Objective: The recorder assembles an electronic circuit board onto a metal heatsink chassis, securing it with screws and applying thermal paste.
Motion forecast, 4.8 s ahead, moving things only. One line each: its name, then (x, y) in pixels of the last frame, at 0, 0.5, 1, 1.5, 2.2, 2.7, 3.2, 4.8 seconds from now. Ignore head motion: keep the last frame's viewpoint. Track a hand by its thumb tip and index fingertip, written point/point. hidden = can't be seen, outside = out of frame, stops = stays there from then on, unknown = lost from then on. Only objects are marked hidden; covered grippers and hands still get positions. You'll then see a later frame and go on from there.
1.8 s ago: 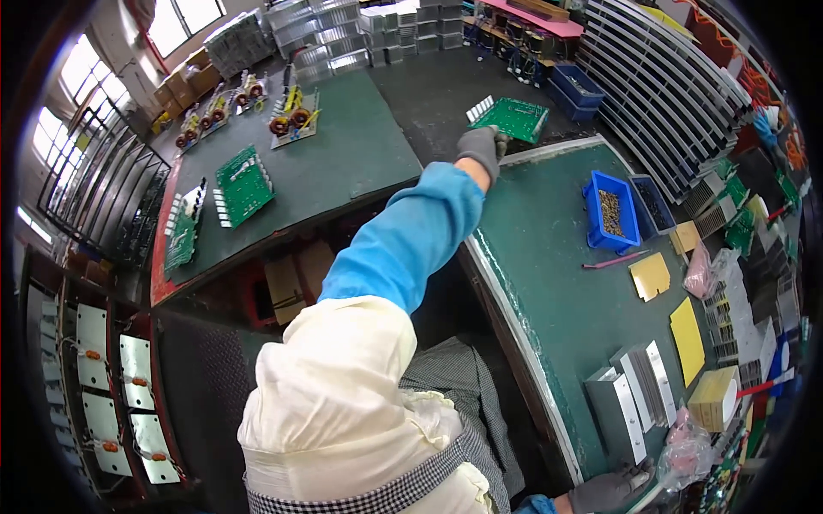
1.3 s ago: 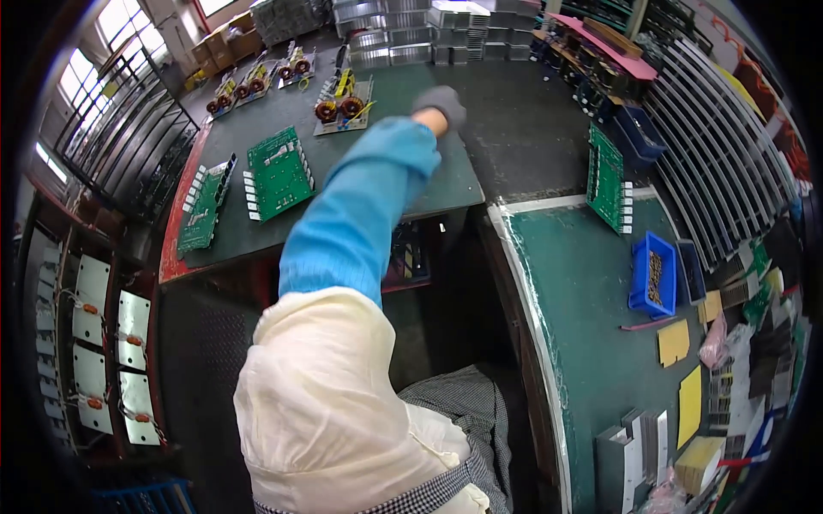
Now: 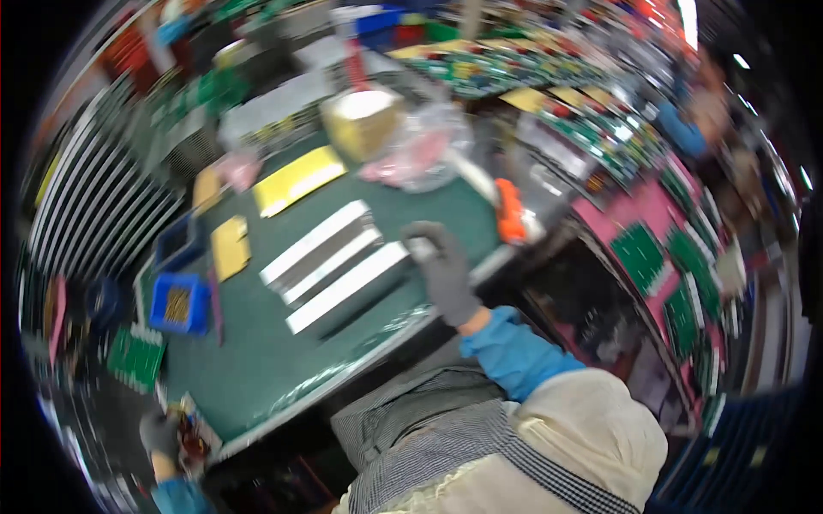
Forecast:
large green circuit board with coils and wires: (193, 437) (199, 428) (206, 417) (215, 395) (207, 421) (211, 417) (193, 436) (212, 437)
left hand: (175, 415)/(171, 420) (182, 480)/(166, 463) (199, 456)/(180, 435) (210, 417)/(191, 395) (169, 438)/(167, 429) (165, 400)/(156, 374) (185, 441)/(181, 425) (214, 434)/(183, 400)
right hand: (417, 245)/(410, 231) (395, 247)/(396, 233) (406, 248)/(406, 233) (435, 248)/(426, 230) (382, 389)/(361, 376) (210, 406)/(204, 392) unknown

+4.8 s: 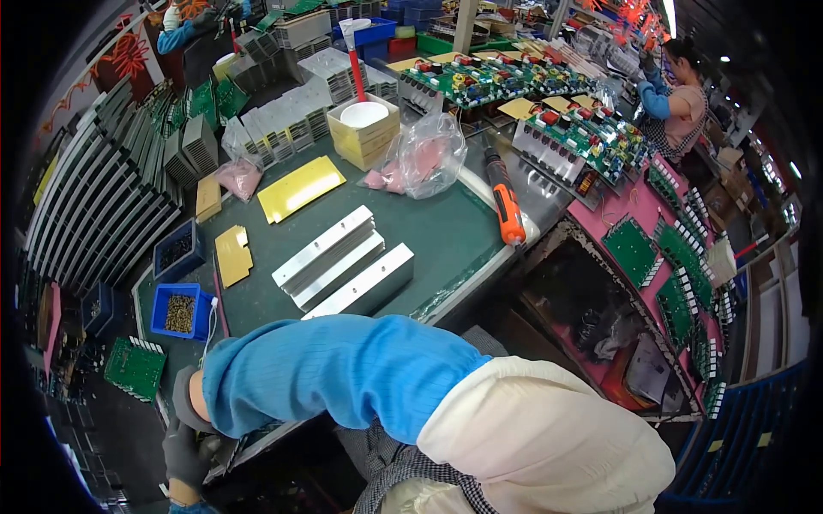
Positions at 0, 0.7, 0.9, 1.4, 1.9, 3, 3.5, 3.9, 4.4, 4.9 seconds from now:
large green circuit board with coils and wires: (219, 447) (226, 439) (230, 441) (219, 417) (220, 430) (229, 428) (219, 454) (270, 485) (413, 395) (374, 132)
left hand: (221, 444)/(188, 410) (229, 437)/(197, 413) (231, 426)/(203, 404) (226, 434)/(193, 408) (220, 446)/(192, 427) (224, 425)/(202, 402) (220, 476)/(193, 457) (257, 500)/(210, 467) (391, 455)/(331, 376) (80, 322)/(142, 132)
right hand: (211, 421)/(204, 416) (215, 416)/(206, 410) (218, 419)/(211, 412) (217, 409)/(205, 396) (218, 427)/(208, 418) (212, 406)/(207, 398) (215, 434)/(198, 434) (321, 434)/(268, 460) (496, 331)/(500, 322) (516, 104)/(508, 81)

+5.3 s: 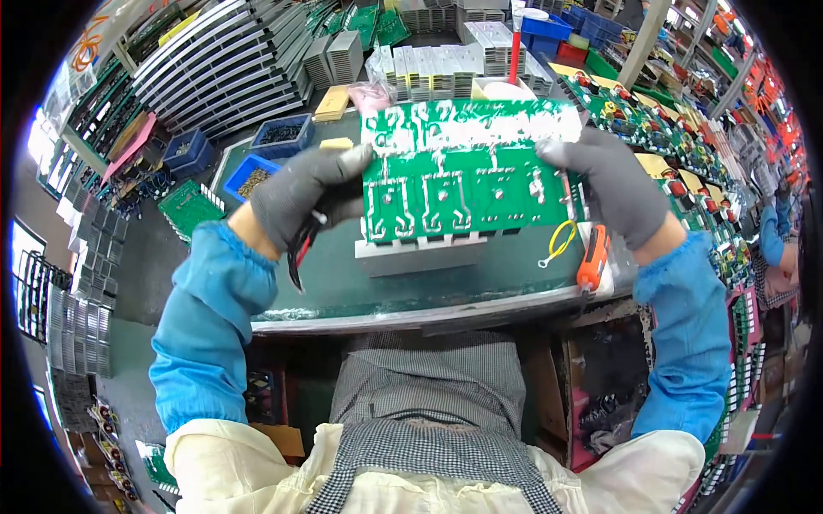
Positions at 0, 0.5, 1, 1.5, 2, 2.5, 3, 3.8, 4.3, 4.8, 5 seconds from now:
large green circuit board with coils and wires: (465, 170) (459, 198) (462, 212) (466, 220) (459, 224) (463, 222) (463, 224) (461, 218) (454, 214) (462, 214) (462, 214)
aluminium heatsink bar: (422, 254) (422, 254) (422, 254) (421, 258) (399, 252) (378, 247) (376, 248) (377, 246) (371, 248) (380, 247) (380, 247)
left hand: (364, 147)/(389, 160) (386, 175)/(405, 195) (340, 217)/(335, 197) (383, 269)/(378, 234) (384, 261)/(397, 231) (385, 261)/(405, 234) (378, 267)/(401, 234) (379, 264)/(401, 231) (373, 268)/(393, 231) (266, 190)/(264, 170) (268, 207)/(265, 189)
right hand: (545, 145)/(535, 148) (515, 163)/(508, 165) (516, 184)/(508, 183) (515, 198)/(502, 182) (512, 199)/(508, 174) (516, 198)/(512, 174) (515, 198)/(513, 176) (533, 195)/(548, 161) (394, 304)/(394, 267) (403, 292)/(408, 268) (401, 293)/(412, 277)

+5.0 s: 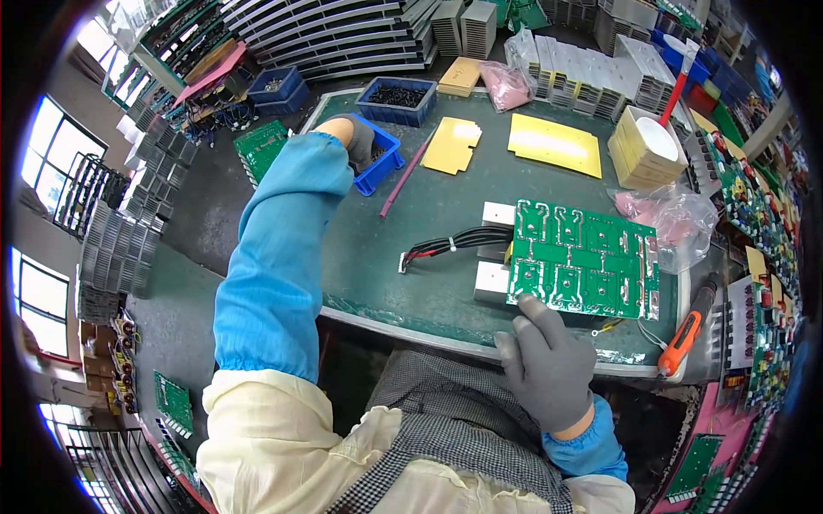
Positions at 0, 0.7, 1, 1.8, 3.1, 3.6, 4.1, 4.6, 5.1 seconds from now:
orange and black electric screwdriver: (684, 334) (684, 334) (684, 334) (688, 335) (754, 319) (741, 313) (762, 318) (748, 275) (687, 237)
left hand: (361, 174)/(360, 152) (370, 148)/(370, 139) (382, 110)/(389, 111) (550, 266)/(561, 258) (553, 230)/(562, 243) (555, 228)/(560, 241) (559, 234)/(567, 235) (562, 256)/(571, 249) (559, 275)/(574, 256)
right hand: (505, 338)/(523, 324) (507, 345)/(527, 345) (493, 341)/(510, 340) (712, 320)/(715, 306) (786, 333)/(797, 274) (767, 324)/(784, 264) (774, 311)/(799, 256) (736, 251)/(743, 206) (689, 173)/(688, 166)

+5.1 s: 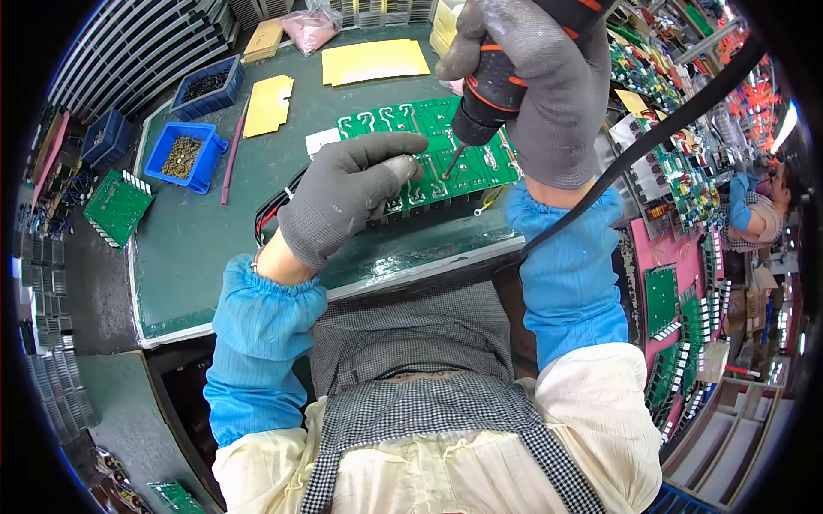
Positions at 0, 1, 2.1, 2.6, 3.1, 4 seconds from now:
orange and black electric screwdriver: (521, 58) (655, 117) (590, 69) (467, 47) (637, 90) (634, 107)
left hand: (406, 170)/(418, 147) (430, 181)/(423, 167) (377, 124)/(387, 122) (368, 134)/(383, 130) (350, 116)/(375, 124) (323, 107)/(344, 99)
right hand: outside (703, 120)/(644, 29) (560, 49)/(511, 23) outside (716, 126)/(679, 24) (674, 91)/(631, 70)

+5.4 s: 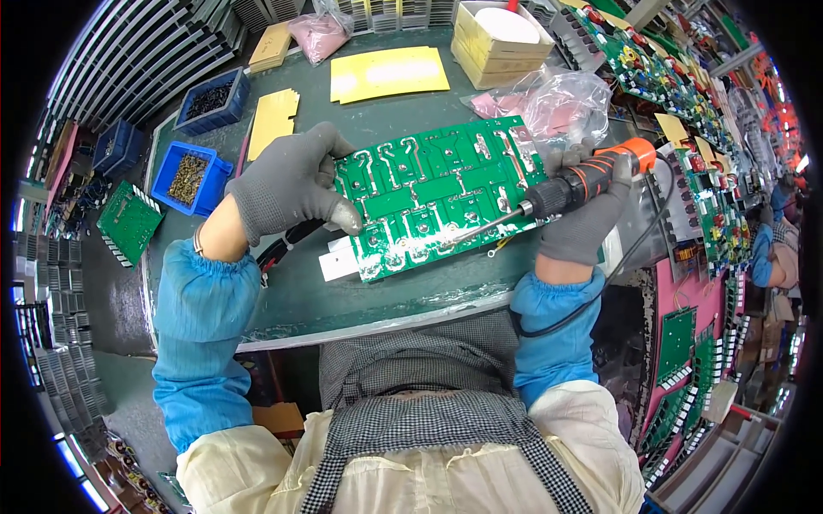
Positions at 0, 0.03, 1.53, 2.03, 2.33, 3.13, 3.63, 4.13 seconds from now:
large green circuit board with coils and wires: (440, 193) (439, 192) (435, 194) (424, 206) stops
orange and black electric screwdriver: (589, 179) (586, 177) (520, 1) outside (670, 57) (660, 81) (627, 63) (615, 38)
left hand: (356, 236)/(345, 157) (356, 235)/(345, 157) (358, 222)/(346, 153) (351, 220)/(345, 133) (395, 257)/(406, 152) (376, 192)/(376, 176) (369, 188)/(368, 167) (390, 273)/(301, 145)
right hand: (629, 160)/(591, 145) (627, 159)/(589, 145) outside outside (702, 34)/outside (708, 70)/(591, 15) (662, 40)/outside (590, 7)/outside

